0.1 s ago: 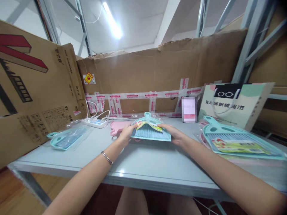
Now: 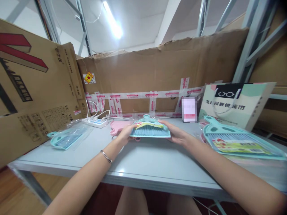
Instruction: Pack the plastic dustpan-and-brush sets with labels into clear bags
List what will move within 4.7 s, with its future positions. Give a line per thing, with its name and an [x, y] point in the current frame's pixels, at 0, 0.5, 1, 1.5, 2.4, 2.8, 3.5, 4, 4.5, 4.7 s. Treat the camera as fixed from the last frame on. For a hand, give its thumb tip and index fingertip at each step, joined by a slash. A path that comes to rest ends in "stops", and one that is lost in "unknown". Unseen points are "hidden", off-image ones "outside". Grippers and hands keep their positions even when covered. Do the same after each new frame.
teal plastic dustpan: [150, 127] [148, 125] [147, 121] [149, 118] [145, 111] [147, 107] [150, 118] [149, 120] [148, 116] [148, 116]
teal brush with blue bristles: [149, 125] [148, 123] [146, 119] [149, 117] [144, 108] [146, 105] [150, 116] [149, 117] [147, 114] [148, 113]
yellow-green printed label: [149, 125] [148, 124] [149, 121] [150, 121] [148, 114] [150, 114] [150, 126] [151, 128] [149, 126] [148, 126]
clear plastic bag: [150, 122] [149, 122] [148, 121] [149, 120] [146, 114] [147, 111] [150, 120] [150, 121] [148, 117] [149, 117]
right hand: [157, 123]/[154, 124] [162, 131]/[155, 122] [160, 125]/[159, 123] [162, 123]/[160, 122] [167, 118]/[164, 109] [161, 118]/[168, 118] [163, 128]/[160, 122] [155, 127]/[163, 115] [156, 123]/[162, 113] [160, 120]/[163, 112]

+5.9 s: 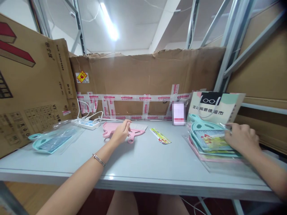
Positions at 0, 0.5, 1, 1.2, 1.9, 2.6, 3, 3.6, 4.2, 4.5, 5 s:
teal brush with blue bristles: [209, 132] [203, 131] [213, 131] stops
yellow-green printed label: [216, 143] [212, 142] [223, 141] stops
pink plastic dustpan: [111, 128] [110, 128] [116, 122] [129, 112] [160, 136] [161, 138] [161, 136] [154, 138] [151, 140] stops
pink brush with white bristles: [136, 131] [136, 131] [136, 131] [136, 131] [136, 131] [134, 134] [119, 105] [153, 129] [150, 132] [151, 134] [148, 132]
left hand: [129, 123]/[132, 124] [126, 128]/[128, 125] [115, 127]/[118, 129] [119, 123]/[123, 124] [134, 123]/[140, 118] [126, 134]/[129, 135] [109, 104]/[112, 103] [143, 121]/[145, 122] [148, 120]/[146, 127] [150, 122]/[147, 127] [147, 121]/[147, 124]
right hand: [225, 128]/[227, 125] [212, 120]/[207, 115] [165, 120]/[162, 118] [165, 118]/[163, 118] [162, 132]/[155, 125] [162, 131]/[156, 125] [160, 125]/[157, 123] [157, 120]/[150, 123] [152, 126]/[147, 124] [148, 124]/[149, 129] [149, 123]/[149, 129]

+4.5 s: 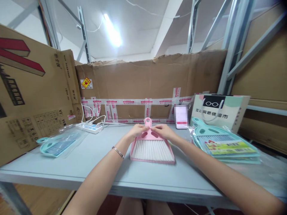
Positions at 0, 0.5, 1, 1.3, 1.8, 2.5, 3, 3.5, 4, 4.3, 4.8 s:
pink plastic dustpan: [152, 147] [152, 144] [153, 146] [153, 145] [145, 140] [143, 139] [143, 135] [145, 123] [145, 123] [146, 123] [150, 126]
pink brush with white bristles: [151, 139] [148, 138] [149, 138] [149, 138] [145, 136] [142, 135] [141, 131] [141, 119] [141, 119] [141, 118] [144, 122]
yellow-green printed label: [164, 141] [164, 141] [164, 141] [164, 141] [164, 141] [164, 141] [167, 129] [144, 128] [147, 126] [148, 125] [150, 130]
left hand: [151, 126]/[149, 131] [149, 125]/[149, 128] [150, 126]/[147, 128] [150, 125]/[149, 128] [142, 128]/[143, 130] [140, 126]/[141, 129] [140, 126]/[139, 126] [136, 115]/[142, 116] [144, 126]/[143, 118] [145, 127]/[143, 118] [142, 123]/[141, 120]
right hand: [150, 128]/[151, 133] [150, 127]/[151, 133] [152, 128]/[150, 133] [152, 127]/[151, 133] [164, 128]/[165, 129] [163, 146]/[164, 137] [167, 123]/[165, 121] [147, 139]/[143, 126] [147, 137]/[145, 125] [155, 125]/[157, 122] [156, 129]/[156, 125]

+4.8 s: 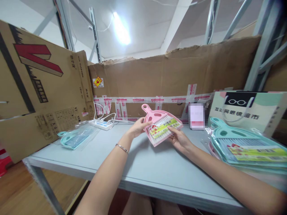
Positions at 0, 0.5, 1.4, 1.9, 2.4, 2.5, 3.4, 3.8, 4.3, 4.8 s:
pink plastic dustpan: [162, 125] [161, 127] [160, 131] [163, 127] [157, 131] [157, 132] [155, 135] [154, 128] [154, 126] [158, 122]
pink brush with white bristles: [158, 120] [157, 121] [155, 125] [159, 122] [153, 126] [153, 127] [154, 132] [153, 125] [153, 123] [156, 118]
yellow-green printed label: [163, 128] [163, 129] [163, 130] [166, 127] [160, 131] [159, 132] [154, 135] [154, 129] [155, 127] [159, 123]
clear plastic bag: [84, 132] [86, 130] [151, 116] [159, 115] [148, 117] [149, 120] [156, 132] [156, 128] [156, 128] [159, 126]
left hand: [153, 122]/[151, 118] [95, 130]/[94, 130] [140, 129]/[148, 126] [154, 135]/[161, 128] [158, 132]/[154, 127] [157, 135]/[154, 129] [146, 131]/[148, 130] [144, 134]/[142, 130] [145, 132]/[139, 127] [145, 133]/[145, 120]
right hand: [168, 128]/[168, 125] [167, 129]/[167, 125] [167, 130]/[165, 126] [170, 128]/[170, 124] [164, 131]/[162, 127] [163, 132]/[162, 128] [165, 133]/[162, 132] [165, 137]/[162, 132] [165, 133]/[166, 133] [170, 128]/[178, 134]

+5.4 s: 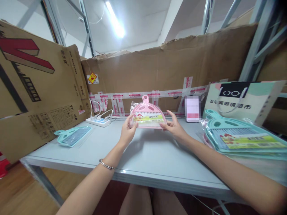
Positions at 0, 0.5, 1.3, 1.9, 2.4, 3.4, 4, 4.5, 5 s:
teal plastic dustpan: [239, 134] [239, 134] [239, 134] [239, 134] [239, 134] [239, 134] [239, 134] [239, 134] [233, 133]
yellow-green printed label: [251, 142] [251, 142] [251, 142] [251, 142] [251, 142] [251, 142] [251, 142] [251, 142] [239, 141]
clear plastic bag: [241, 137] [241, 137] [241, 137] [241, 137] [241, 137] [241, 137] [241, 137] [241, 137] [234, 137]
pink plastic dustpan: [148, 116] [149, 119] [144, 119] [155, 125] [169, 113] [133, 115] [124, 129] [128, 124] [125, 123]
pink brush with white bristles: [148, 111] [148, 115] [141, 115] [150, 122] [167, 110] [148, 113] [140, 127] [146, 126] [146, 126]
yellow-green printed label: [148, 119] [150, 124] [149, 122] [169, 135] [167, 140] stops
clear plastic bag: [148, 118] [149, 121] [146, 124] [153, 121] [97, 120] stops
left hand: [140, 124]/[136, 115] [140, 133]/[142, 127] [143, 123]/[142, 121] [140, 117]/[138, 123] [91, 125]/[76, 124] [123, 116]/[123, 110] [114, 136]/[119, 138] [121, 126]/[125, 123] [214, 125]/[206, 125]
right hand: [159, 126]/[166, 111] [161, 131]/[159, 123] [156, 124]/[157, 125] [163, 126]/[164, 123] [175, 115]/[184, 115] [144, 114]/[143, 113] [144, 130]/[144, 132] [167, 123]/[159, 119] [254, 135]/[256, 135]

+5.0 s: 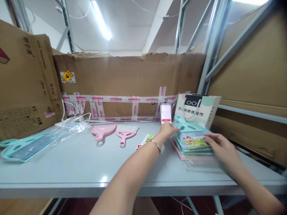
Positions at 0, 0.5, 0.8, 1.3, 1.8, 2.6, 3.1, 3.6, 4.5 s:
teal plastic dustpan: [192, 136] [153, 118] [140, 121] [142, 116] [148, 128] [153, 133] [128, 103] [104, 125] [107, 124]
teal brush with blue bristles: [191, 133] [152, 116] [142, 121] [145, 113] [140, 109] [105, 109] [125, 127] [127, 126] [129, 128]
yellow-green printed label: [196, 142] [169, 151] stops
clear plastic bag: [193, 139] [152, 122] [140, 119] [137, 106] [110, 116] [71, 130] stops
bagged teal dustpan-and-brush set: [194, 150] [194, 150] [194, 150] [194, 150] [194, 150] [194, 150] [194, 150] [194, 150] [182, 128]
left hand: [180, 129]/[175, 130] [138, 111]/[137, 113] [130, 111]/[129, 113] [122, 98]/[123, 99] unknown
right hand: [205, 138]/[206, 137] [164, 128]/[167, 127] [145, 126]/[148, 126] [147, 120]/[149, 117] [147, 106]/[150, 104] [135, 132]/[134, 128] [125, 105]/[119, 100] [105, 129]/[100, 129] [216, 129]/[217, 130]

